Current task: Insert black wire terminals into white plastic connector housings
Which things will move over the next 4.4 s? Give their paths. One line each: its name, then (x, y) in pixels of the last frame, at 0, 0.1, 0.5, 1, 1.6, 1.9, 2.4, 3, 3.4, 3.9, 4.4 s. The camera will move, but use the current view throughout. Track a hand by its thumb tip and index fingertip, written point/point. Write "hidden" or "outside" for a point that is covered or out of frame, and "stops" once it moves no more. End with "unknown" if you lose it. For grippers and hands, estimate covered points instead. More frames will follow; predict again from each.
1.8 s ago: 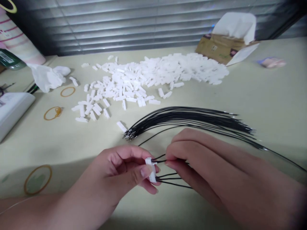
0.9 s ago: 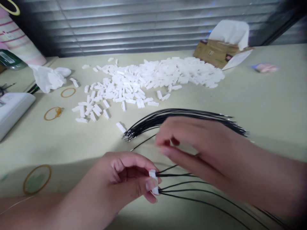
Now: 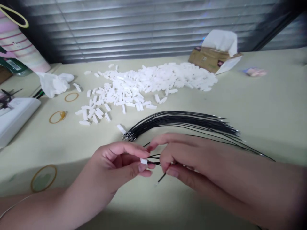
white connector housing with black wires: (144, 162) (144, 162) (143, 165) (146, 165) (147, 165) (147, 166) (148, 173) (154, 188) (148, 168) stops
thin black wire: (216, 160) (217, 160) (218, 175) (229, 165) (218, 163) (217, 167) (214, 178) (211, 193) hidden hidden hidden
thin black wire: (206, 137) (206, 137) (206, 137) (206, 137) (206, 137) (206, 137) (206, 137) (208, 142) (216, 157) (217, 156) (222, 152)
left hand: (153, 166)/(151, 158) (151, 164)/(151, 158) (148, 153)/(148, 153) (156, 168)/(154, 161) (155, 167)/(153, 158) (156, 167)/(152, 160) (159, 177)/(152, 168) (164, 191)/(155, 181) (156, 169)/(148, 162) (156, 171)/(147, 165) (156, 175)/(143, 166)
right hand: (172, 168)/(168, 183) (176, 168)/(167, 181) (167, 172)/(172, 191) (176, 157)/(174, 171) (168, 152)/(168, 163) (168, 158)/(172, 173) (162, 160)/(165, 176) (157, 141)/(159, 150) (175, 157)/(177, 172) (173, 154)/(176, 172) (173, 150)/(174, 171)

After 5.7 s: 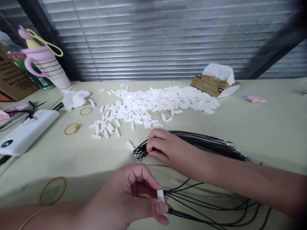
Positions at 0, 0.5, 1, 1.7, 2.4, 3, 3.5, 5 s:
white connector housing with black wires: (161, 200) (157, 187) (158, 187) (162, 202) (169, 223) (169, 225) (168, 222) (168, 222)
thin black wire: (197, 142) (218, 152) (224, 173) (216, 185) hidden hidden hidden hidden
left hand: (176, 208)/(155, 192) (168, 190)/(155, 183) (169, 191)/(156, 183) (173, 212)/(158, 197) outside/(163, 226) outside/(165, 227) outside/(163, 222) outside/(164, 221)
right hand: (150, 150)/(151, 156) (171, 147)/(170, 157) (180, 172)/(180, 192) (166, 164)/(167, 173) (148, 148)/(147, 152) (147, 152)/(149, 158) (150, 151)/(150, 158) (152, 152)/(151, 158)

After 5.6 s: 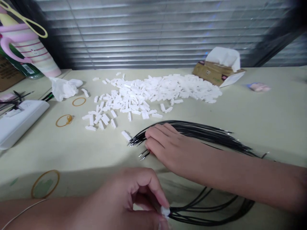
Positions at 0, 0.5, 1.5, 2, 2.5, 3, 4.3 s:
white connector housing with black wires: (166, 212) (166, 217) (166, 227) (157, 181) (149, 166) (152, 167) (154, 168)
small bunch of black wires: (199, 141) (198, 142) (199, 145) (234, 111) (239, 173) (222, 168) (224, 170)
left hand: (173, 229)/(160, 213) outside outside (170, 188)/(153, 178) (157, 165)/(149, 160) (161, 164)/(152, 161) (164, 166)/(155, 162)
right hand: (159, 148)/(156, 153) (151, 148)/(149, 151) (158, 152)/(158, 155) (169, 87)/(165, 91) (188, 169)/(197, 178) (173, 174)/(182, 177) (176, 175)/(180, 178)

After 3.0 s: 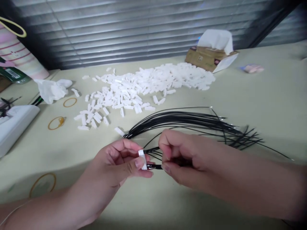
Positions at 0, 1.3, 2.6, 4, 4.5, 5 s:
small bunch of black wires: (211, 153) (213, 155) (210, 158) (206, 159) (208, 160) (211, 162)
left hand: (150, 156)/(143, 154) (153, 157)/(145, 155) (154, 161)/(146, 158) (152, 160)/(144, 158) (152, 161)/(145, 156) (154, 162)/(149, 154)
right hand: (166, 164)/(174, 166) (168, 165)/(171, 167) (164, 164)/(173, 184) (169, 170)/(166, 182) (163, 168)/(154, 166) (167, 168)/(158, 169)

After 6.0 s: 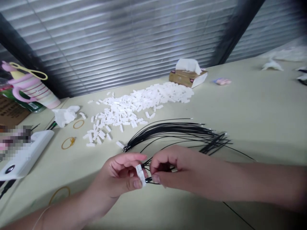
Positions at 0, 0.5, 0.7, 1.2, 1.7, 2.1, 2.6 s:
white connector housing with black wires: (141, 175) (142, 178) (142, 179) (140, 169) stops
small bunch of black wires: (194, 160) (193, 159) (192, 160) (192, 157) (190, 155) stops
left hand: (147, 183)/(145, 159) (147, 189)/(144, 166) (148, 188)/(145, 165) (144, 173)/(142, 156) stops
right hand: (154, 179)/(163, 188) (152, 181)/(155, 189) (151, 182)/(154, 190) (155, 171)/(153, 173) (157, 166)/(159, 174) (158, 162)/(164, 173) (159, 155)/(170, 166)

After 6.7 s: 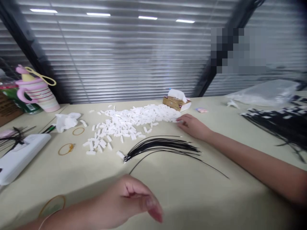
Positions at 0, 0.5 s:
small white connector housing: (177, 121) (153, 177)
left hand: (163, 201)/(167, 221) (152, 191)/(150, 170)
right hand: (176, 124)/(177, 122) (153, 174)/(156, 169)

